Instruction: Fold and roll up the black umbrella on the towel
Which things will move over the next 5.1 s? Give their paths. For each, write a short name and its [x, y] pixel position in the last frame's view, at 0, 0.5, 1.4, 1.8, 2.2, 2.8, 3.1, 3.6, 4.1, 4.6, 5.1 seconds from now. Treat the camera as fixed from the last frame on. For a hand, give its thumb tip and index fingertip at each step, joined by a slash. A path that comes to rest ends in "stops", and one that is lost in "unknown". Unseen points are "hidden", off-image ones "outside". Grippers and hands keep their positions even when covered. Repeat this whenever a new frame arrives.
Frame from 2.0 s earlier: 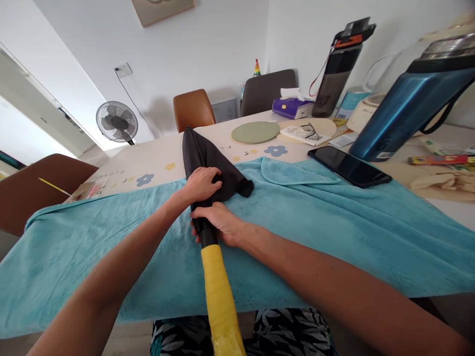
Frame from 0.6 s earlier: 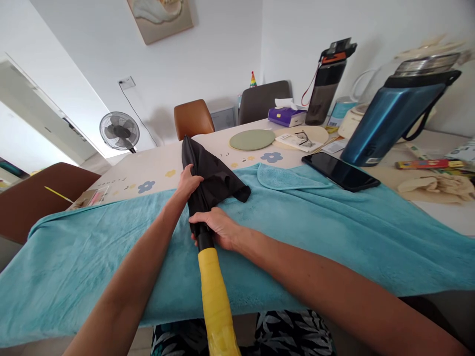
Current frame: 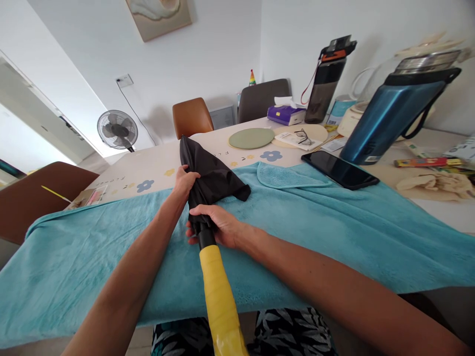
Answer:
left hand: [199, 175]/[189, 165] [202, 173]/[196, 163] [233, 190]/[236, 183] [225, 177]/[226, 180] [212, 166]/[214, 160] [190, 176]/[191, 183] [190, 184]/[188, 190] [184, 185]/[183, 189] [194, 175]/[196, 180] [214, 180]/[210, 184] [226, 185]/[221, 190]

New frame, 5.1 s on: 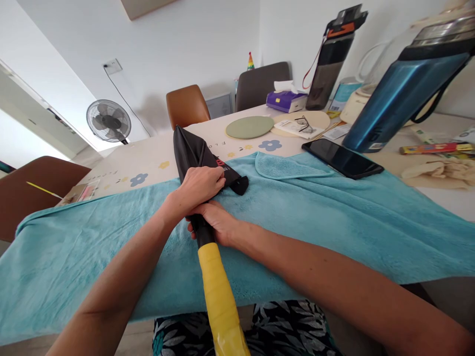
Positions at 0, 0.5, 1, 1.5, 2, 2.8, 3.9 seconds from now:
left hand: [222, 177]/[217, 182] [229, 189]/[229, 189] [225, 189]/[229, 187] [225, 187]/[228, 185] [223, 188]/[223, 185] [202, 170]/[204, 160] [191, 170]/[197, 171]

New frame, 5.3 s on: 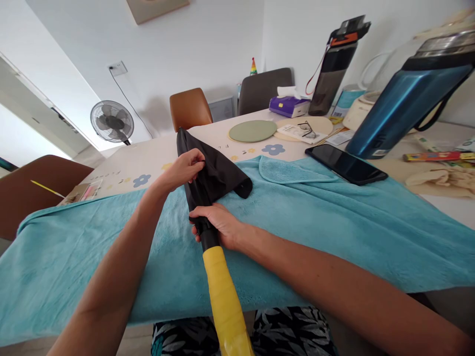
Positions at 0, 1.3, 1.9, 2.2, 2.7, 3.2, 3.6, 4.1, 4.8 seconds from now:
left hand: [202, 167]/[206, 164] [203, 163]/[212, 163] [207, 164]/[213, 162] [208, 163]/[214, 162] [219, 174]/[218, 177] stops

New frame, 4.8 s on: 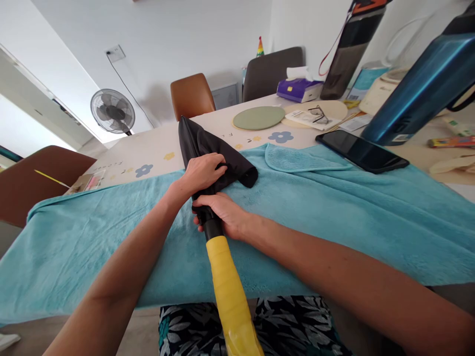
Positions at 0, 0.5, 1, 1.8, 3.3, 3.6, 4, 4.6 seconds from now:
left hand: [224, 166]/[224, 166] [224, 167]/[224, 167] [223, 166]/[223, 166] [224, 167]/[224, 168] [224, 167]/[223, 168] [224, 167]/[223, 167] [223, 166]/[222, 168] [221, 157]/[220, 163]

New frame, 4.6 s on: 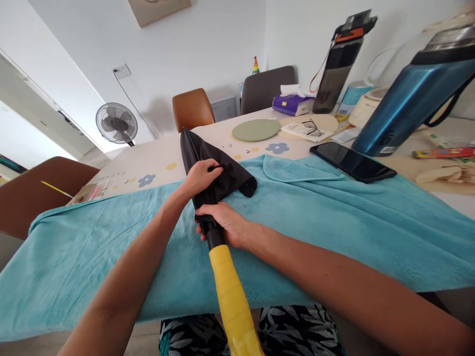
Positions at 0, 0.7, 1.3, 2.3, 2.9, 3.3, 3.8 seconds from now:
left hand: [222, 168]/[221, 174] [190, 163]/[187, 177] [187, 189]/[185, 192] [191, 201]/[195, 194] [176, 205]/[177, 209] [186, 207]/[188, 213] [199, 198]/[195, 202]
right hand: [195, 212]/[199, 211] [195, 212]/[200, 212] [194, 210]/[201, 210] [195, 211]/[201, 209] [195, 209]/[203, 209] [198, 198]/[203, 206] [201, 192]/[202, 199]

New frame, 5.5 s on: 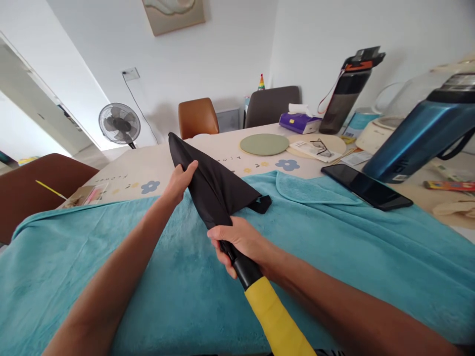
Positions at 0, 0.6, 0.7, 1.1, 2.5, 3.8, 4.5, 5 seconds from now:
black umbrella with yellow handle: [214, 205] [205, 214] [206, 215] [204, 208] [201, 206] [195, 208] [204, 198] [209, 197]
right hand: [209, 234]/[217, 240] [197, 240]/[194, 249] [200, 230]/[190, 245] [191, 230]/[189, 234] [192, 223]/[193, 227] [193, 218]/[197, 224] [200, 209]/[198, 223] [202, 209]/[202, 217]

